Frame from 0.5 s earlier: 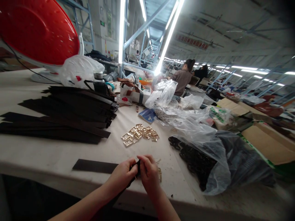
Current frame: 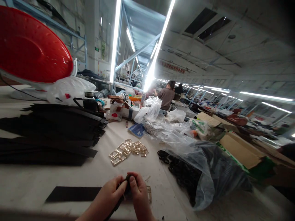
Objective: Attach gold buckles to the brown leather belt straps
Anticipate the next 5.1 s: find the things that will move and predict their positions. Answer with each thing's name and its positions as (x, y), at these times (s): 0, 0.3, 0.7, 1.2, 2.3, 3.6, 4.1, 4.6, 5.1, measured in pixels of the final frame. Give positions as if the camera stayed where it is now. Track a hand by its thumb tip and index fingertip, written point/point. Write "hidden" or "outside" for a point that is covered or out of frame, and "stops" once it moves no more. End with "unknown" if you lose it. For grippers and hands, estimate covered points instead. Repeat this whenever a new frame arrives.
dark brown leather belt strap: (121, 199) (124, 193) (109, 203) (108, 205) outside (106, 193) (102, 188) stops
dark brown leather belt strap: hidden hidden hidden hidden hidden (57, 148) (51, 152) (83, 168) (125, 188)
gold buckle: hidden hidden (127, 186) (128, 196) (138, 202) (144, 185) (146, 190) (149, 196) (149, 196)
dark leather keeper loop: (128, 180) (126, 182) hidden hidden (125, 216) (138, 188) (139, 190) (139, 190) hidden
dark leather keeper loop: hidden hidden hidden hidden hidden hidden hidden (160, 173) (157, 167)
left hand: (128, 184)/(125, 190) (126, 179)/(124, 173) (121, 189)/(119, 185) (118, 200)/(115, 201) (121, 218)/(120, 219) (106, 181)/(104, 182) (78, 152)/(79, 153) unknown
right hand: (131, 179)/(127, 177) (129, 183)/(124, 181) (137, 183)/(130, 183) (125, 193)/(119, 198) (127, 204)/(125, 202) (146, 182)/(147, 180) unknown

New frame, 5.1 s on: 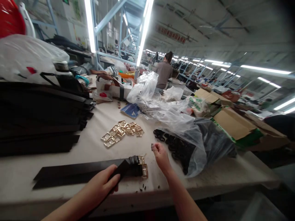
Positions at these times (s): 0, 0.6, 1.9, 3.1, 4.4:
dark brown leather belt strap: (115, 175) (97, 201) (101, 164) (70, 213) outside
gold buckle: hidden hidden (139, 133) (109, 182) (104, 191)
dark leather keeper loop: (153, 147) (123, 167) hidden hidden hidden
left hand: (121, 175)/(121, 179) (117, 176)/(115, 184) (109, 163)/(107, 172) (110, 177)/(108, 181) (110, 191)/(107, 198)
right hand: (153, 146)/(152, 150) (126, 167)/(124, 165) (142, 133)/(141, 133) (111, 180)/(114, 181) (113, 181)/(110, 180)

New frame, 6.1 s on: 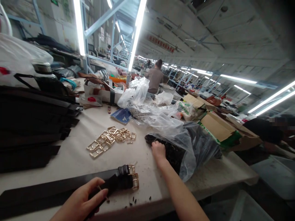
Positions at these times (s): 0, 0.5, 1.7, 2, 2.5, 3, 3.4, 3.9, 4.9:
dark brown leather belt strap: (104, 192) (88, 203) outside outside outside outside outside outside outside
gold buckle: (101, 190) (96, 193) (95, 202) (105, 195) (105, 200) (113, 207) (115, 200) (117, 207) outside
dark leather keeper loop: (152, 143) (125, 170) (100, 199) (94, 212) (94, 219) outside outside outside outside
left hand: (107, 188)/(104, 190) (102, 194)/(99, 198) (90, 208)/(92, 191) outside outside outside outside outside outside
right hand: (154, 147)/(153, 147) (129, 164)/(128, 167) (97, 198)/(94, 200) (97, 203)/(105, 208) (101, 204)/(91, 208) outside/(93, 217) (102, 210)/(99, 207) outside/(101, 215) (106, 218)/(98, 220)

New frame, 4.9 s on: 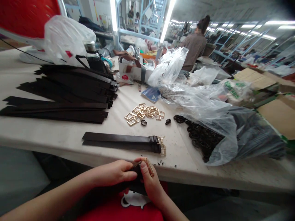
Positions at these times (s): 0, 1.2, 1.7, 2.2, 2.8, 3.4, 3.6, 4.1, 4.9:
dark brown leather belt strap: (129, 182) hidden (114, 139) stops
dark brown leather belt strap: (60, 107) (45, 103) (35, 117) (114, 138) (140, 137) (140, 153) (141, 155) (141, 152) (137, 155)
gold buckle: (148, 167) hidden (158, 142) (158, 139) stops
dark leather keeper loop: (168, 122) (168, 122) (168, 122) (168, 122) (171, 121) (166, 129) (167, 128) (166, 129) (156, 140)
left hand: (136, 174)/(132, 181) (90, 112)/(88, 108) (86, 112)/(84, 109) (120, 140)/(118, 140) (139, 145)/(138, 146) (142, 155)/(140, 157) (141, 156)/(140, 158) (142, 156)/(140, 158) (146, 150)/(145, 155)

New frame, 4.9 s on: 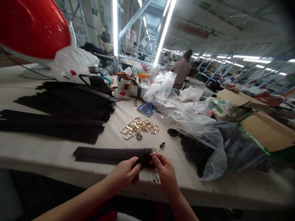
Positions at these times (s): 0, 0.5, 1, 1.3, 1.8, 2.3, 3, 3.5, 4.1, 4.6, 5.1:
dark brown leather belt strap: (135, 167) (134, 171) (134, 170) (132, 179) (133, 163) (128, 153) (116, 161) (119, 161) (124, 166) (123, 169) (119, 181)
gold buckle: hidden hidden hidden hidden hidden (150, 128) (129, 153) (131, 160) (142, 152) (129, 162) (125, 171)
dark leather keeper loop: (152, 155) (144, 155) (138, 155) (137, 161) (139, 156) hidden hidden hidden hidden hidden hidden
left hand: (142, 165)/(141, 171) (141, 167)/(138, 175) (140, 161)/(141, 168) (141, 165)/(142, 174) (135, 167)/(135, 154) (132, 148)/(130, 157) (129, 153)/(129, 158) (130, 154)/(129, 155) (130, 166)/(129, 170) (131, 172)/(130, 172) (130, 172)/(127, 178)
right hand: (154, 157)/(151, 156) (146, 156)/(143, 152) (144, 153)/(138, 150) (142, 158)/(138, 152) (142, 154)/(142, 148) (152, 130)/(151, 130) (130, 149)/(133, 154) (135, 162)/(137, 145) (143, 152)/(142, 147) (131, 164)/(129, 160) (132, 166)/(128, 165)

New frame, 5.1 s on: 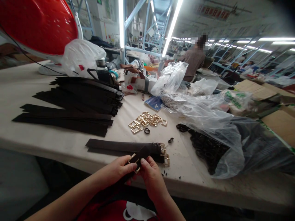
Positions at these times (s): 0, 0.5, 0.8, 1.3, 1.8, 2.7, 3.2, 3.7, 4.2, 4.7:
dark brown leather belt strap: (129, 172) (129, 177) (128, 179) (128, 178) (129, 166) (128, 139) (131, 148) (134, 159) (130, 168) (129, 171)
gold buckle: (135, 163) (135, 166) (135, 166) (134, 167) (134, 160) hidden hidden (133, 157) (146, 157) (146, 162)
dark leather keeper loop: (147, 131) (147, 131) (147, 131) (147, 131) (147, 131) (140, 136) (139, 145) (137, 156) (140, 163) (138, 165)
left hand: (140, 165)/(137, 170) (141, 170)/(137, 174) (141, 170)/(136, 174) (138, 168)/(135, 173) (139, 165)/(134, 169) (132, 139)/(132, 140) unknown
right hand: (142, 159)/(137, 157) (141, 163)/(138, 159) (141, 166)/(139, 162) (139, 164)/(137, 161) (138, 161)/(138, 162) (139, 137)/(140, 139) unknown

